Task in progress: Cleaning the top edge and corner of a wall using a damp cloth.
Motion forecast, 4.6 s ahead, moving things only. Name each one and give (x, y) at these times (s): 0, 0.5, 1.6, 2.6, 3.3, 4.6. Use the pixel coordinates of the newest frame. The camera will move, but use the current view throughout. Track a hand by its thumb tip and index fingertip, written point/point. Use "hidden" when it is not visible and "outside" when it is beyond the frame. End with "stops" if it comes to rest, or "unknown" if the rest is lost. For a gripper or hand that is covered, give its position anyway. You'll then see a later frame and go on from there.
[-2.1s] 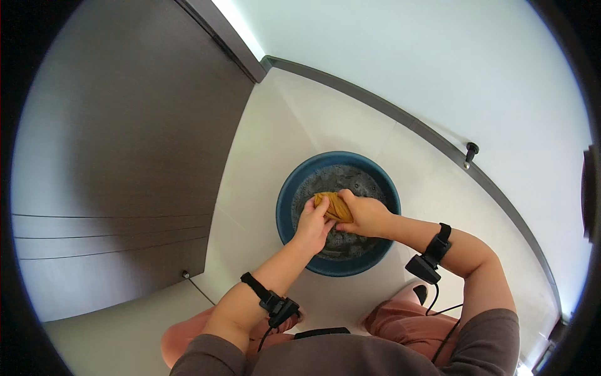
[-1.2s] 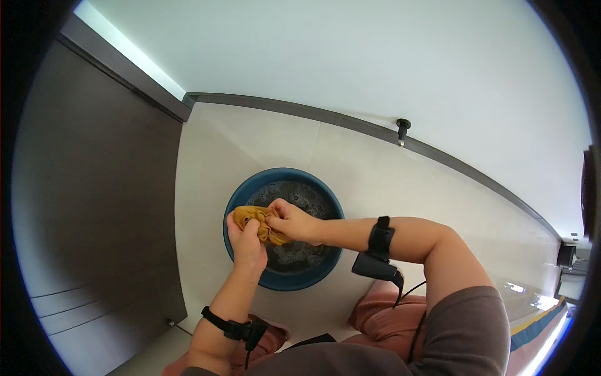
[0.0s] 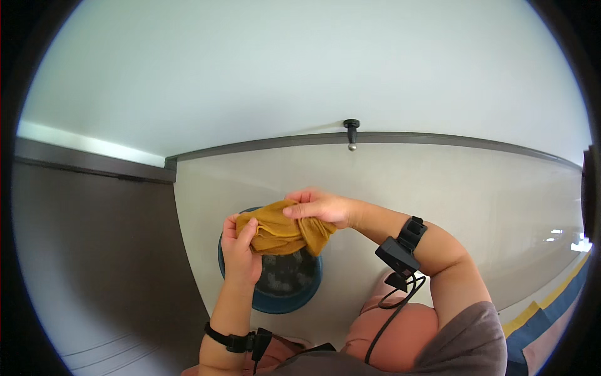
yellow cloth: (284, 231) (300, 177) (359, 131) (338, 162) (362, 153) (357, 131)
left hand: (248, 218)/(248, 215) (298, 187)/(295, 177) (322, 226)/(319, 205) unknown
right hand: (287, 210)/(279, 212) (298, 190)/(292, 163) (356, 140)/(358, 129) (353, 146)/(346, 142) (354, 165)/(351, 151) (359, 143)/(359, 126)

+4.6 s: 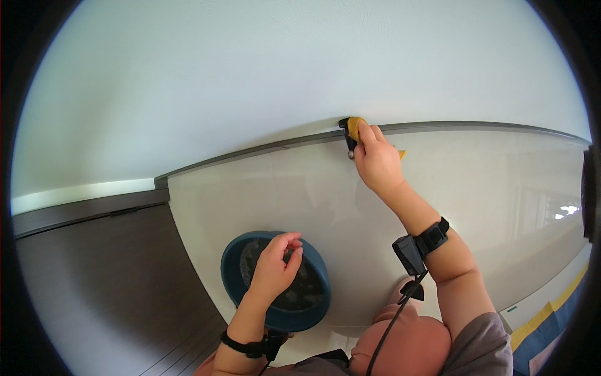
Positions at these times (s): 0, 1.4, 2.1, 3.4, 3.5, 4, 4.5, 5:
yellow cloth: (357, 129) (296, 161) (331, 150) (444, 128) (453, 130) (482, 130) (495, 132) (502, 126)
left hand: (298, 249)/(298, 233) (291, 251)/(290, 240) (284, 253)/(284, 242) (319, 227)/(317, 219) (313, 225)/(311, 216) (299, 226)/(297, 215) (314, 227)/(314, 208) (319, 231)/(318, 211)
right hand: (361, 144)/(359, 122) (306, 176)/(298, 158) (297, 155)/(291, 139) (446, 139)/(446, 123) (453, 139)/(454, 124) (482, 138)/(486, 125) (495, 139)/(500, 128) (500, 134)/(504, 127)

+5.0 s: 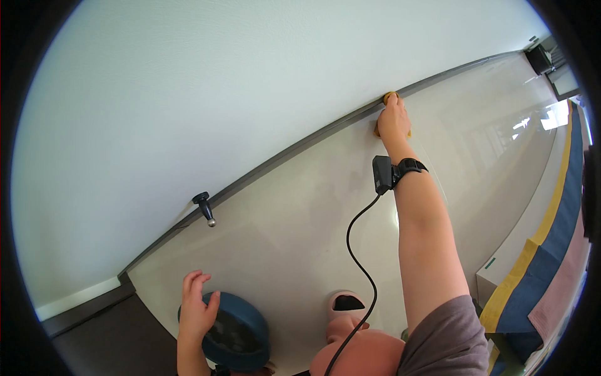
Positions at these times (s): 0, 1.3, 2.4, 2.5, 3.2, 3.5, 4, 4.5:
yellow cloth: (389, 99) (369, 106) (192, 237) (193, 236) (238, 204) (253, 190) (259, 182) (280, 176)
left hand: (216, 293)/(208, 278) (207, 300)/(199, 285) (198, 331)/(192, 319) (198, 333)/(192, 321) (214, 314)/(208, 301) (219, 301)/(215, 290) (209, 281)/(206, 273) (210, 274)/(209, 269)
right hand: (390, 108)/(392, 99) (365, 115)/(371, 107) (188, 222)/(188, 222) (188, 222)/(188, 223) (235, 183)/(229, 186) (255, 166)/(248, 170) (262, 161)/(257, 165) (285, 155)/(281, 157)

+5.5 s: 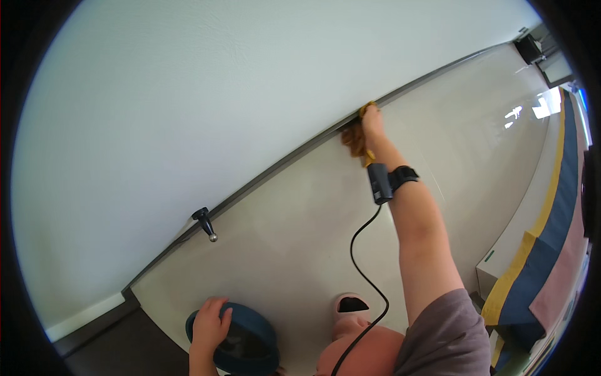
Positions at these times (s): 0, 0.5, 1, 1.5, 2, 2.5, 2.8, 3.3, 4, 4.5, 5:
yellow cloth: (356, 135) (323, 247) (264, 313) (288, 311) (363, 290) (397, 254) (403, 250) (399, 255) hidden hidden hidden
blue plastic basin: (235, 339) (235, 339) (229, 330) (240, 323) (285, 298) (316, 270) (318, 268) (326, 283) stops
left hand: (230, 309)/(226, 299) (181, 320)/(171, 312) (188, 332)/(200, 326) (190, 318)/(204, 313) (211, 281)/(226, 277) (236, 256)/(248, 255) (240, 257)/(255, 254) (208, 351)/(194, 323) unknown
right hand: (368, 105)/(360, 110) (309, 223)/(305, 231) (238, 312)/(249, 303) (261, 304)/(272, 299) (342, 275)/(343, 270) (379, 235)/(379, 235) (384, 234)/(387, 234) (414, 227)/(411, 222) outside unknown

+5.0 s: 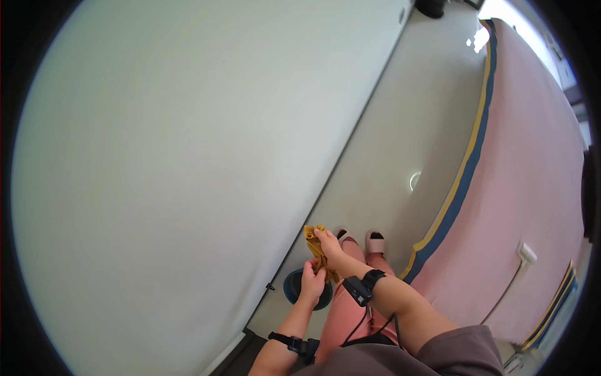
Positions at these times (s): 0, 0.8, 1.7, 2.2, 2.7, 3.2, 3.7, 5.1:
yellow cloth: (316, 247) (337, 166) (332, 195) (326, 193) (322, 188) (326, 188) (329, 183) (318, 202)
left hand: (323, 265)/(319, 258) (349, 185)/(332, 188) (326, 215)/(326, 215) (312, 214)/(311, 214) (306, 204)/(303, 206) (310, 204)/(308, 211) (317, 199)/(316, 208) (325, 214)/(321, 219)
right hand: (316, 228)/(313, 231) (326, 163)/(320, 171) (337, 186)/(333, 190) (330, 182)/(327, 185) (328, 184)/(325, 184) (333, 180)/(329, 181) (332, 171)/(329, 174) (307, 193)/(308, 195)

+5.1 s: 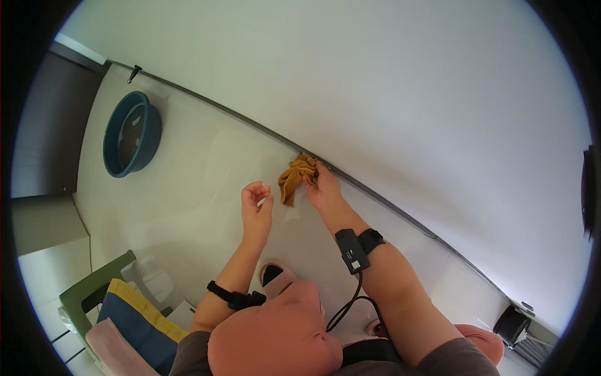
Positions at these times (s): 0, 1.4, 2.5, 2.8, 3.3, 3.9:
yellow cloth: (298, 176) (376, 218) (415, 244) (411, 241) (406, 243) (408, 237)
left hand: (269, 193)/(260, 181) (269, 210)/(269, 196) (294, 211)/(297, 199) (293, 213)/(295, 200) (296, 217)/(299, 205) (299, 219)/(302, 207)
right hand: (319, 159)/(315, 159) (398, 213)/(396, 210) (431, 243)/(436, 241) (423, 240)/(434, 237) (418, 243)/(429, 237) (431, 237)/(428, 232)

